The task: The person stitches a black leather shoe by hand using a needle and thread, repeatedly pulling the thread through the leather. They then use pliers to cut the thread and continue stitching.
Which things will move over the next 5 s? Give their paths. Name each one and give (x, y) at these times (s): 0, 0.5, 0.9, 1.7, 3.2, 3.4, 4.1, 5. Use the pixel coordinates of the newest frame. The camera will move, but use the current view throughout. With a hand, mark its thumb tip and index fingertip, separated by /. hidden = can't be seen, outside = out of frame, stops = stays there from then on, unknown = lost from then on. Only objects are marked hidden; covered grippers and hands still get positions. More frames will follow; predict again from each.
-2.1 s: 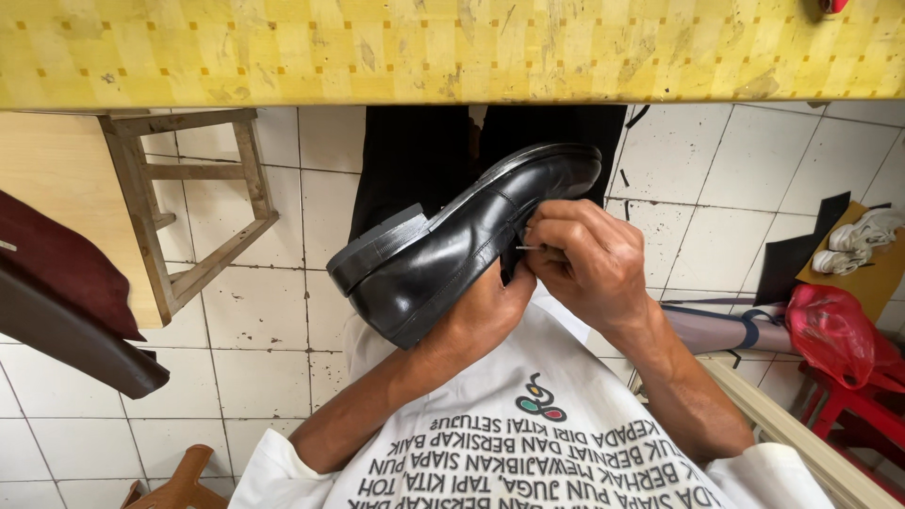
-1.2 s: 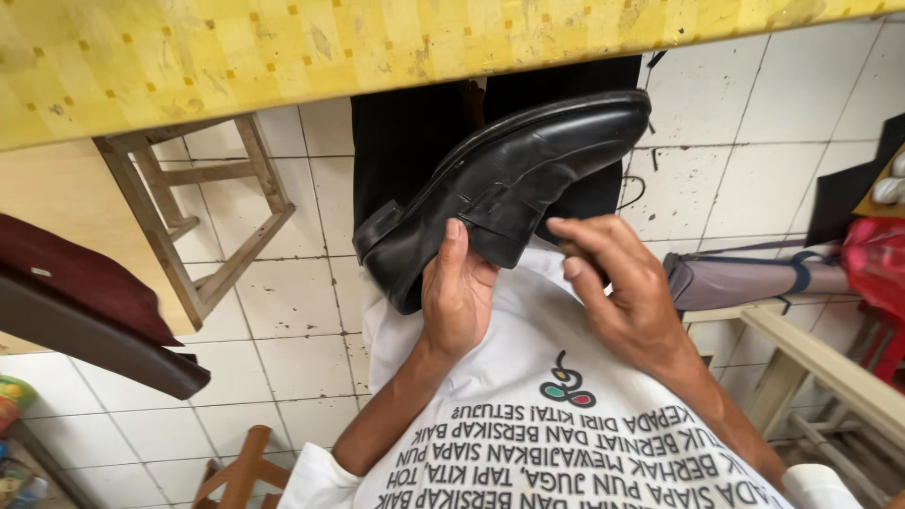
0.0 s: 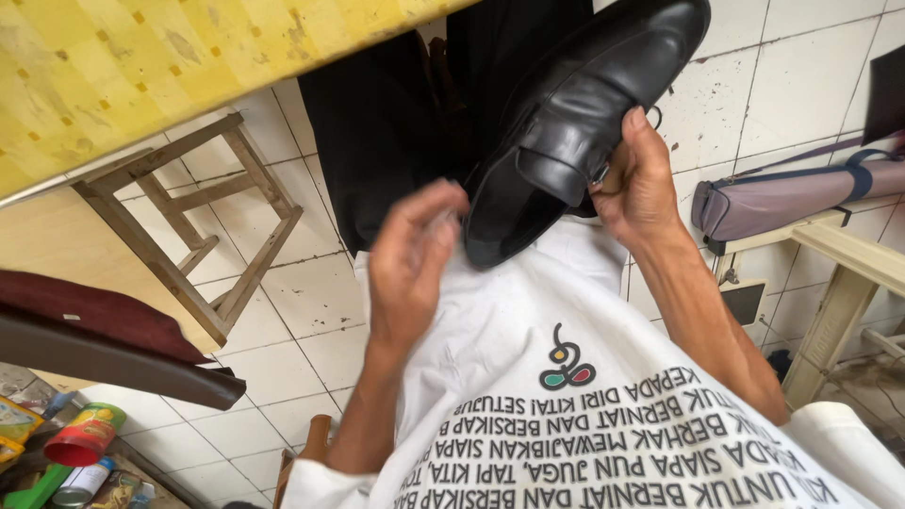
black leather shoe: (580, 120) (560, 123) (555, 127) (518, 146) (515, 150) (517, 151) (524, 150) (528, 147)
left hand: (450, 227)/(449, 186) (513, 146)/(494, 96) (508, 141)/(494, 99) (488, 136)/(484, 108) (486, 132)/(483, 109) (492, 137)/(483, 110) (497, 144)/(482, 114) (502, 140)/(489, 112)
right hand: (634, 117)/(594, 123) (597, 112)/(590, 112) (590, 120)/(591, 118) (527, 114)/(516, 105) (544, 97)/(526, 104) (542, 109)/(522, 108) (529, 117)/(516, 115) (542, 120)/(537, 112)

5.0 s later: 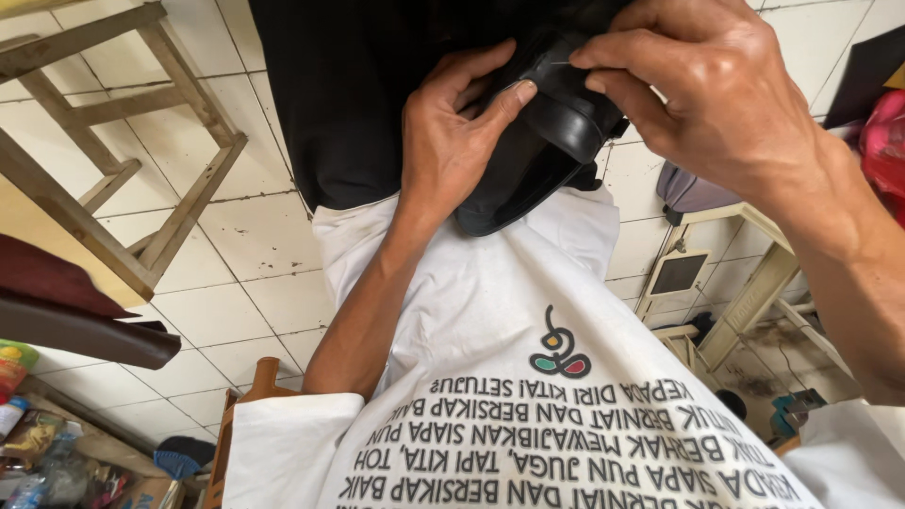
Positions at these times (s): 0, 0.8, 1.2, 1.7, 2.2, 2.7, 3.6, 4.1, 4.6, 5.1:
wooden-handled stitching awl: (574, 62) (553, 65) (560, 67) (570, 65) (565, 68) (560, 72) (555, 65) (596, 61) (598, 22) (588, 17)
right hand: (586, 66)/(583, 55) (562, 69)/(556, 59) (580, 68)/(568, 60) (592, 64)/(581, 57) (567, 54)/(559, 44) (576, 74)/(566, 61) (571, 61)/(562, 55) (619, 61)/(612, 52) (575, 47)/(574, 46) (602, 56)/(594, 55)

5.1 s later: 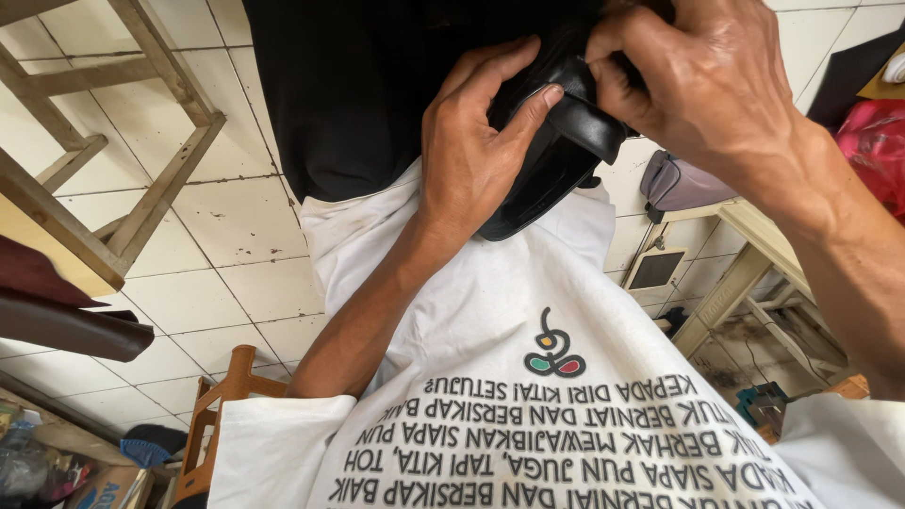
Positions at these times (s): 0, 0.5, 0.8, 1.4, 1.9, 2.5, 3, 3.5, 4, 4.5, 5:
black leather shoe: (577, 99) (599, 90) (598, 95) (578, 94) (574, 94) (566, 94) (573, 91) stops
wooden-handled stitching awl: (605, 11) (595, 23) (589, 31) (576, 47) (588, 63) (583, 51) (578, 41) (586, 46) (587, 46) (583, 41) (581, 39)
left hand: (555, 90)/(539, 45) (554, 91)/(538, 45) (556, 86)/(539, 43) (545, 81)/(533, 42) (545, 78)/(538, 39) (539, 69)/(532, 32) (541, 68)/(536, 32) (545, 70)/(537, 33) (544, 71)/(536, 35) (541, 63)/(535, 28) (541, 65)/(536, 27)
right hand: (616, 52)/(609, 51) (865, 24)/(844, 47) (653, 74)/(653, 54) (592, 58)/(587, 39) (603, 68)/(595, 53) (593, 47)/(592, 33) (598, 53)/(589, 32) (610, 56)/(596, 39) (611, 55)/(596, 38) (608, 51)/(592, 35) (605, 49)/(593, 30)

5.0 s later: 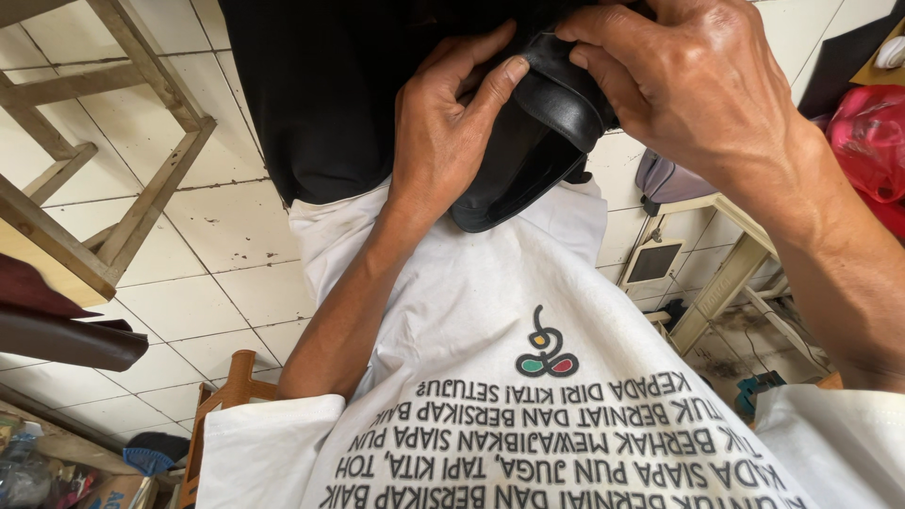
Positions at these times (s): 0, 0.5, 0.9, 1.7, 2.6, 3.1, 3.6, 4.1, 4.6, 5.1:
black leather shoe: (556, 89) (555, 88) (550, 91) (550, 93) (557, 89) (558, 89) (577, 87) (574, 89) stops
wooden-handled stitching awl: (557, 35) (558, 36) hidden hidden (560, 47) (566, 49) (572, 51) (579, 47) (568, 36) (578, 51)
left hand: (518, 63)/(512, 24) (518, 65)/(512, 25) (517, 65)/(513, 26) (525, 75)/(511, 27) (523, 76)/(511, 27) (529, 70)/(513, 26) (537, 78)/(526, 35) (534, 74)/(523, 35) (524, 66)/(521, 30) (523, 67)/(520, 31)
right hand: (582, 45)/(569, 26) (586, 43)/(570, 30) (594, 35)/(562, 35) (590, 40)/(570, 35) (591, 48)/(571, 36) (582, 34)/(572, 29) (605, 55)/(576, 42) (606, 56)/(592, 37) (585, 48)/(579, 32) (607, 53)/(594, 37)

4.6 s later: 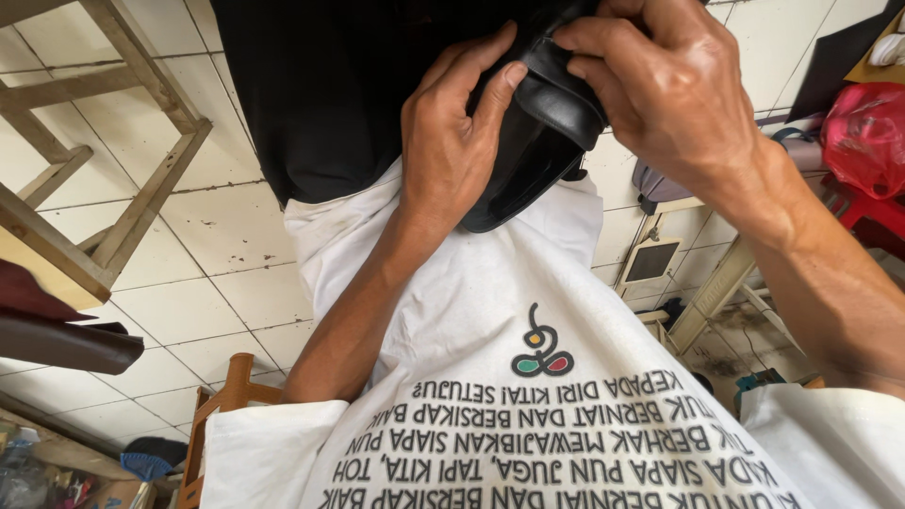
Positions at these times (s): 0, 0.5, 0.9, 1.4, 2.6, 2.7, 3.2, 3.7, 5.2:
black leather shoe: (556, 89) (558, 91) (554, 93) (569, 93) (571, 93) (577, 94) (502, 112) (538, 127) (476, 91)
wooden-handled stitching awl: (557, 40) (568, 54) (574, 54) (583, 53) hidden hidden (902, 11) hidden hidden
left hand: (514, 70)/(511, 33) (514, 71)/(510, 35) (518, 77)/(510, 38) (532, 87)/(520, 43) (534, 93)/(523, 42) (540, 98)/(528, 42) (487, 127)/(502, 69) (505, 136)/(514, 99) (471, 71)/(491, 55)
right hand: (575, 51)/(568, 36) (597, 56)/(583, 41) (569, 49)/(560, 35) (604, 57)/(596, 46) (587, 64)/(573, 54) (595, 82)/(583, 67) (861, 23)/outside unknown

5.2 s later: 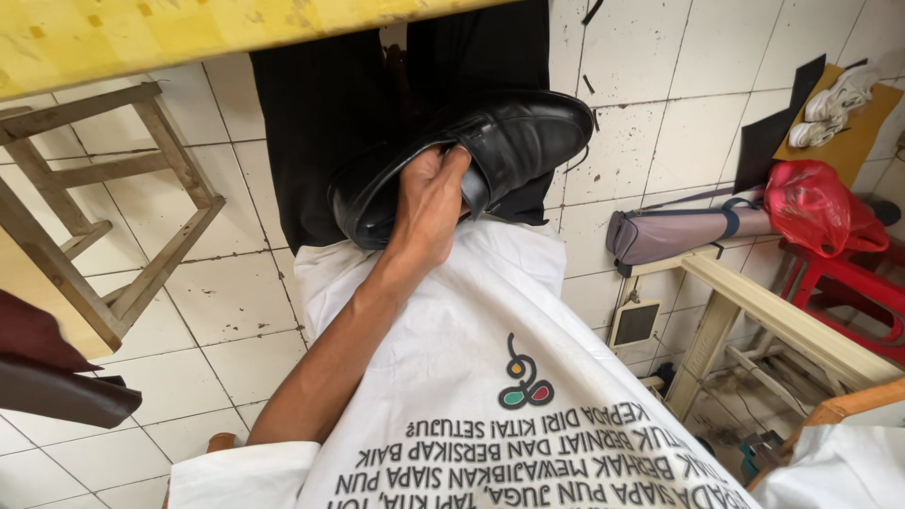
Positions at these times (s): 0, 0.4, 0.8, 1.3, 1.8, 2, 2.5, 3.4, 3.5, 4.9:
black leather shoe: (467, 158) (465, 164) (467, 160) (465, 162) (463, 162) (464, 160) (464, 163) (464, 168) (467, 168) (467, 192)
orange-handled cutting pliers: hidden (788, 169) (553, 173) (544, 173) (548, 182) (620, 130) (547, 170) (584, 203) (729, 141) hidden
left hand: (463, 143)/(477, 133) (473, 171)/(472, 192) (479, 164)/(493, 162) (480, 166)/(496, 160) (478, 164)/(476, 195) (478, 163)/(490, 150) (482, 168)/(486, 149) (479, 175)/(482, 177) (476, 178)/(483, 158) (460, 178)/(476, 171)

